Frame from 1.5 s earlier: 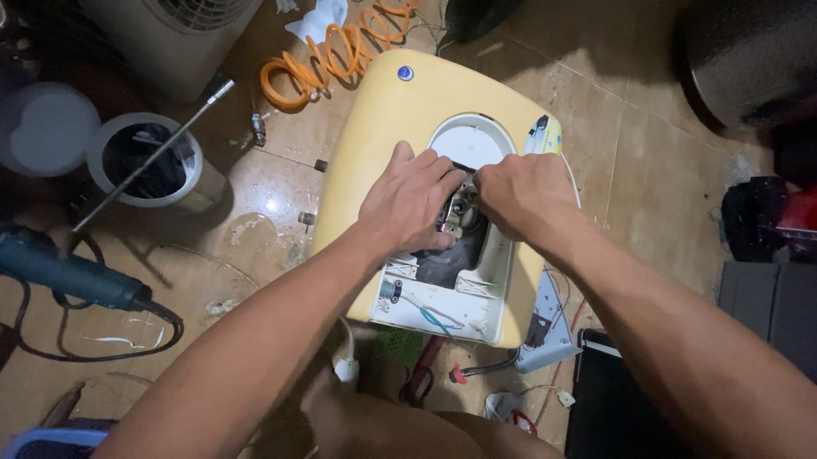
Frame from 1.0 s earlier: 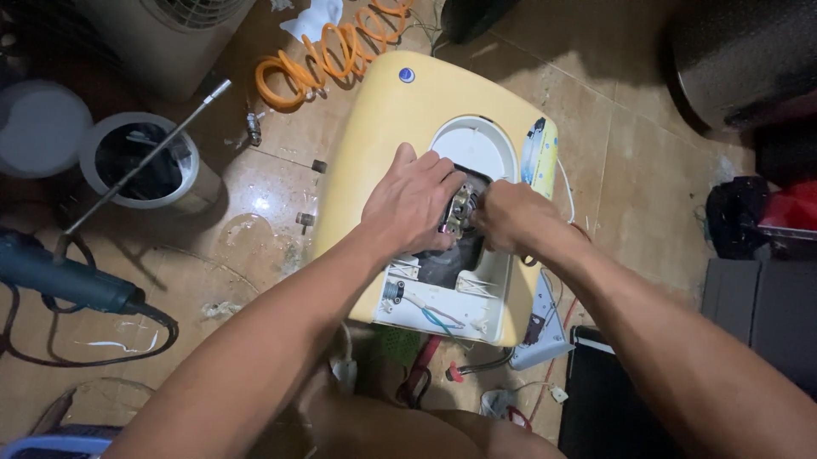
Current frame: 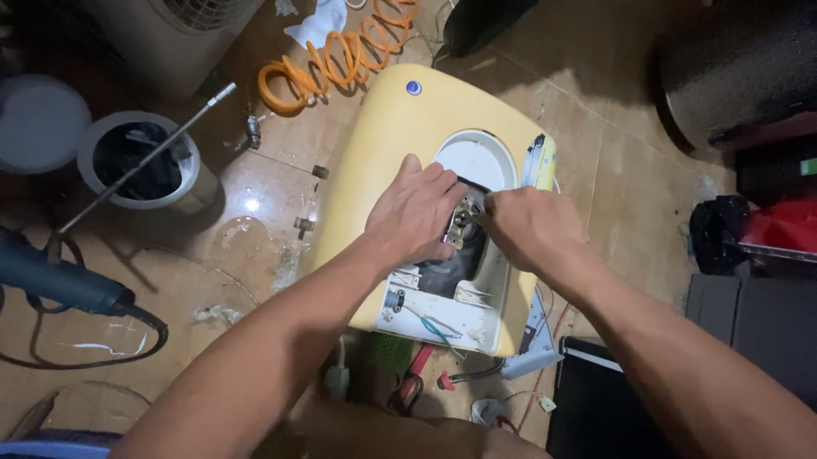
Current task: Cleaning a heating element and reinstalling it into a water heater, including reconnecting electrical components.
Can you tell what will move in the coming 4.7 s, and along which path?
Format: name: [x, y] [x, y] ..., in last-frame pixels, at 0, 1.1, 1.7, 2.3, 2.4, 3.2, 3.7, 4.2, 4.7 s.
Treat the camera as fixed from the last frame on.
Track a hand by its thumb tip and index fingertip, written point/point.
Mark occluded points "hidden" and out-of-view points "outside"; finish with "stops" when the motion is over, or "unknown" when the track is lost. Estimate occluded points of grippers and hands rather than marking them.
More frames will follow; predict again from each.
metal combination wrench: [517, 219] [494, 238] [519, 214] [508, 223] [505, 223] [524, 217] [513, 219] [508, 229] [513, 213]
right hand: [497, 219]/[503, 230] [471, 225]/[478, 248] [486, 219]/[496, 223] [481, 223]/[482, 228] [476, 222]/[481, 228] [490, 224]/[488, 224] [484, 223]/[482, 217] [478, 223]/[489, 226] [488, 222]/[491, 221]

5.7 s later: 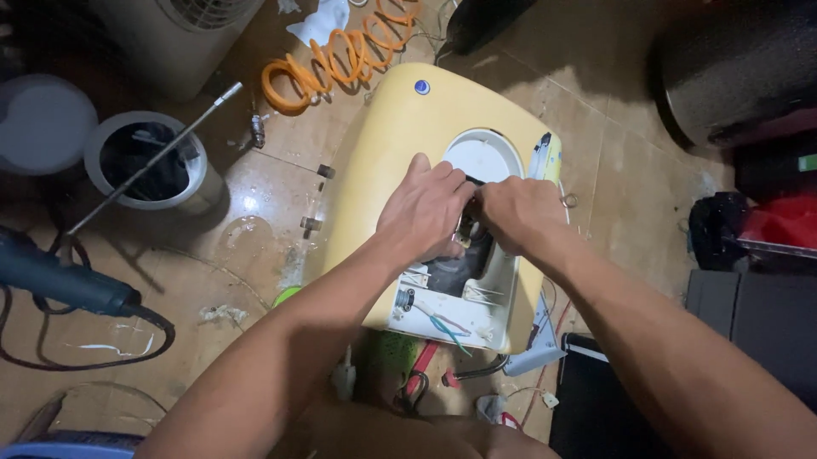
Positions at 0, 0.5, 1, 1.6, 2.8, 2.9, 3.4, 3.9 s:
metal combination wrench: [523, 203] [518, 225] [512, 226] [515, 213] [534, 211] [532, 210] [516, 221] [510, 228]
right hand: [491, 210]/[504, 223] [488, 227]/[493, 232] [479, 225]/[493, 231] [491, 221]/[498, 228] [488, 209]/[497, 218] stops

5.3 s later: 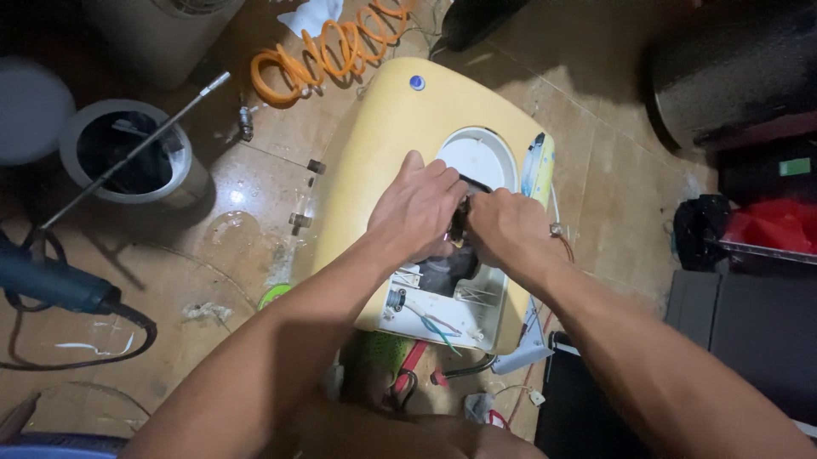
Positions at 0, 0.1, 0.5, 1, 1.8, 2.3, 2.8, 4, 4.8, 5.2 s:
right hand: [483, 230]/[494, 231] [483, 228]/[494, 234] [476, 219]/[486, 232] [482, 212]/[490, 223] [488, 222]/[495, 226] [483, 225]/[496, 228] [481, 213]/[486, 222] [479, 216]/[488, 229] [481, 209]/[486, 217] [485, 215]/[493, 227]

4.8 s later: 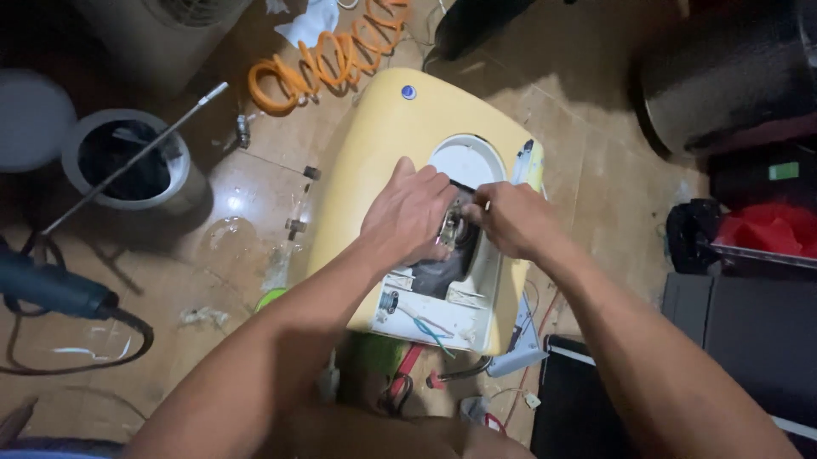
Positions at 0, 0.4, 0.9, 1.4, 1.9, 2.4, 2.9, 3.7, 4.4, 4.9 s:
metal combination wrench: [513, 217] [508, 221] [493, 235] [484, 236] [516, 215] [505, 206] [500, 225] [498, 233] [518, 227] [499, 235]
right hand: [469, 215]/[475, 223] [474, 221]/[482, 232] [465, 223]/[474, 235] [470, 224]/[475, 234] [475, 214]/[482, 225] [477, 216]/[490, 223] [467, 230]/[478, 234] [470, 227]/[479, 233] [471, 219]/[484, 235] [471, 233]/[479, 238]

